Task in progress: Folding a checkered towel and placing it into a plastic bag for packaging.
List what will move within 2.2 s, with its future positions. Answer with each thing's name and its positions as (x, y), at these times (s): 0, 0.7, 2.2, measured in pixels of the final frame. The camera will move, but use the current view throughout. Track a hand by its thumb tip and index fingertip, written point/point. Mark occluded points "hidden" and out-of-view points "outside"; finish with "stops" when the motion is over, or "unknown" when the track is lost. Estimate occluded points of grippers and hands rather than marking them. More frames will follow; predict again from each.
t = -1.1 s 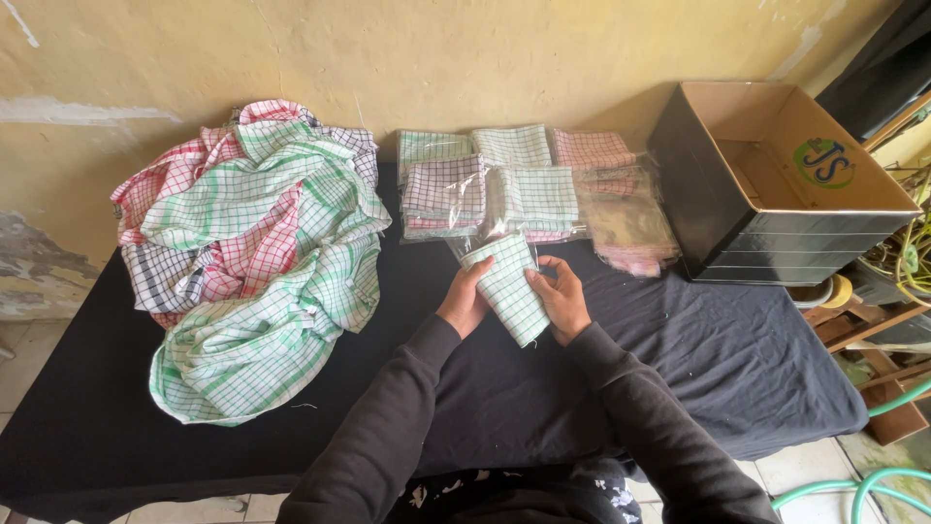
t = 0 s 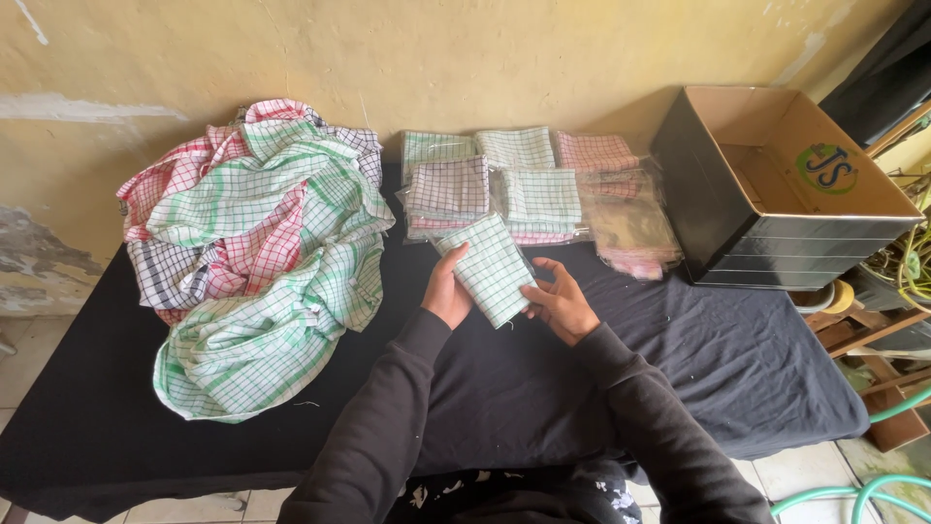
folded green and white checkered towel: (489, 269) (476, 256) (512, 260)
clear plastic bag: (468, 237) (460, 240) (507, 251)
left hand: (471, 239)/(481, 232) (454, 230)/(472, 226) (481, 241)/(487, 224)
right hand: (523, 289)/(535, 264) (506, 305)/(501, 287) (535, 265)/(523, 263)

